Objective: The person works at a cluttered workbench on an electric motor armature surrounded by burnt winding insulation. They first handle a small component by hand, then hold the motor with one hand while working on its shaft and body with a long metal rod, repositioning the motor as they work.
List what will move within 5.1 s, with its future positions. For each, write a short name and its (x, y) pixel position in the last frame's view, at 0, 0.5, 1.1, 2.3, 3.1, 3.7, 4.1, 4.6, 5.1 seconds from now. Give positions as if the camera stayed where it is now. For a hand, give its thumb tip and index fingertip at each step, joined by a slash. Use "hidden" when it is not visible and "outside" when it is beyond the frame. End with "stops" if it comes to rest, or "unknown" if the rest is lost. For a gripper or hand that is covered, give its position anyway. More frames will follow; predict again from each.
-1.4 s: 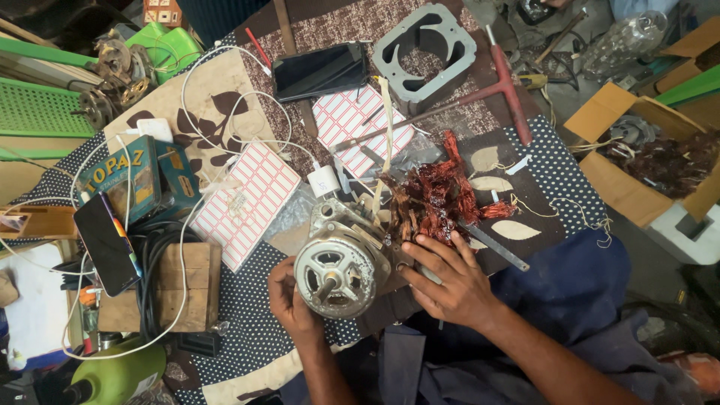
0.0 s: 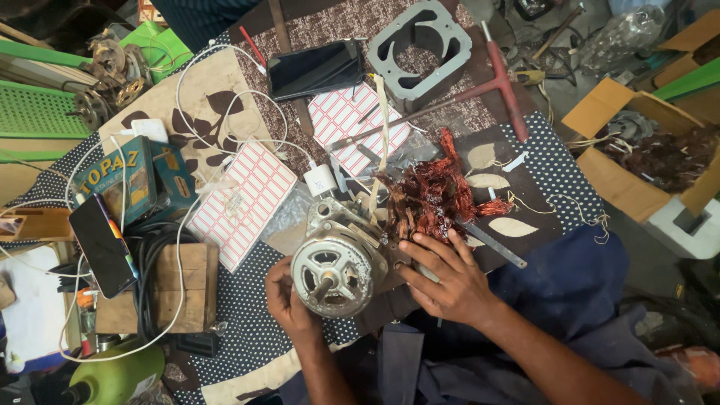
silver electric motor: (336, 262) (337, 262) (337, 262) (337, 262) (354, 263) (343, 266) stops
long T-handle wrench with red grip: (444, 105) (444, 105) (444, 105) (444, 105) (444, 105) (444, 105) (444, 105) (450, 133) (450, 132)
bundle of burnt copper windings: (432, 196) (432, 196) (432, 196) (433, 196) (438, 193) (443, 206) stops
left hand: (297, 280)/(295, 268) (297, 280)/(294, 268) (298, 281)/(294, 268) (297, 282)/(296, 269) (313, 290)/(311, 283) (302, 290)/(301, 280) stops
right hand: (413, 283)/(401, 268) (413, 281)/(402, 268) (413, 283)/(401, 268) (419, 277)/(402, 267) (430, 261)/(417, 253) (498, 206)/(503, 195) (510, 177)/(512, 141) (518, 190)/(524, 183) (506, 192)/(506, 168)

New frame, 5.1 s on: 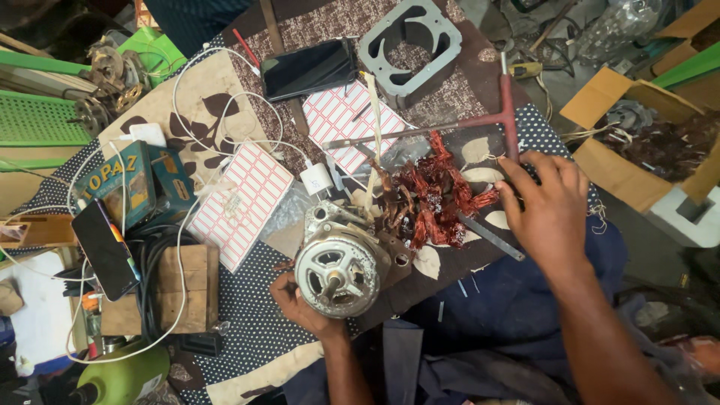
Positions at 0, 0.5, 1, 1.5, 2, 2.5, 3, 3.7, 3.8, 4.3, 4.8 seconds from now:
long T-handle wrench with red grip: (446, 127) (461, 136) (448, 138) (496, 173) (520, 199) (512, 226) (490, 226) (484, 232) stops
left hand: (301, 287)/(300, 276) (302, 288)/(300, 276) (299, 287)/(299, 276) (301, 286)/(299, 274) (300, 287)/(301, 276) (299, 286)/(298, 276) (297, 286)/(299, 275) (297, 287)/(297, 274) (297, 287)/(298, 275) (297, 287)/(298, 275) (291, 301)/(283, 290)
right hand: (503, 185)/(502, 161) (526, 177)/(529, 147) (516, 188)/(505, 170) (558, 202)/(559, 205) (660, 228)/(666, 210) (635, 179)/(620, 176) (570, 187)/(584, 165) (509, 208)/(528, 197) (499, 219)/(521, 203) (486, 239)/(517, 217) (486, 238)/(520, 218)

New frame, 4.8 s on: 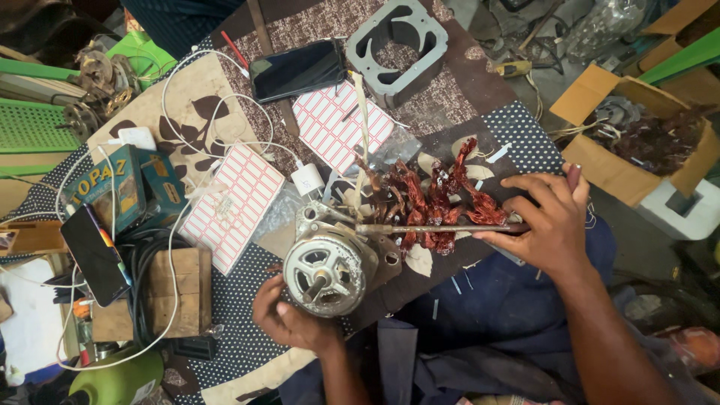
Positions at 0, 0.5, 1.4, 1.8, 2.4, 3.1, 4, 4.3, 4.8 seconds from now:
left hand: (285, 303)/(277, 292) (337, 282)/(333, 270) (330, 315)/(331, 305) (394, 323)/(381, 306) (332, 279)/(314, 260) (310, 268)/(307, 256) (381, 289)/(330, 256) (380, 288)/(333, 257) (371, 290)/(334, 261)

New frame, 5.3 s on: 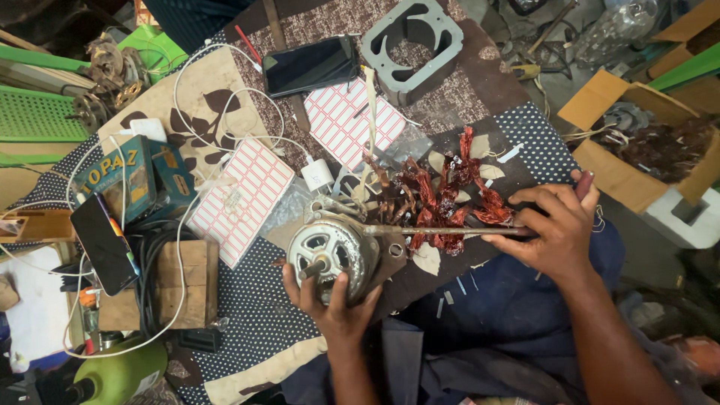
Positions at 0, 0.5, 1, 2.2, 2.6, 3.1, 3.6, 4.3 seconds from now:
silver electric motor: (334, 252) (335, 251) (332, 250) (305, 248) stops
long T-handle wrench with red grip: (483, 231) (484, 230) (485, 229) (468, 233) (457, 231) stops
left hand: (378, 279)/(343, 278) (379, 279)/(335, 282) (376, 274)/(318, 279) (352, 265)/(269, 264) (353, 267)/(270, 265) stops
right hand: (491, 235)/(524, 227) (493, 235)/(524, 228) (493, 234)/(525, 227) (478, 240)/(510, 229) (463, 240)/(499, 234) stops

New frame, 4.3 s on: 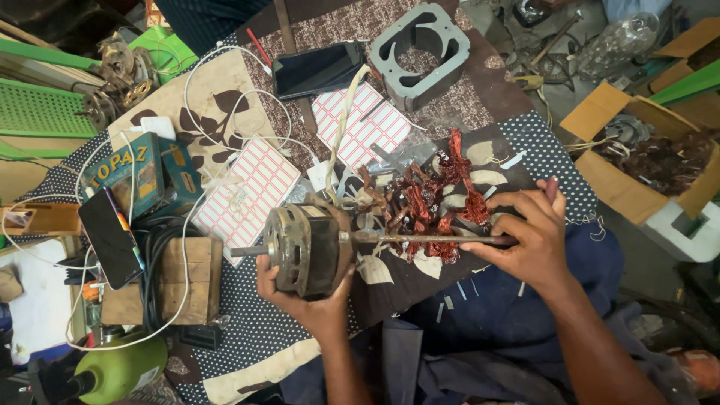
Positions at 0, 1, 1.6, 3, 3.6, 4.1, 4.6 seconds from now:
silver electric motor: (311, 250) (307, 248) (313, 254) (331, 252) stops
long T-handle wrench with red grip: (459, 239) (460, 236) (469, 213) stops
left hand: (351, 265)/(277, 267) (349, 264)/(274, 264) (353, 267)/(284, 275) (377, 266)/(317, 283) stops
right hand: (466, 248)/(503, 242) (472, 246)/(507, 237) (478, 226)/(512, 229) stops

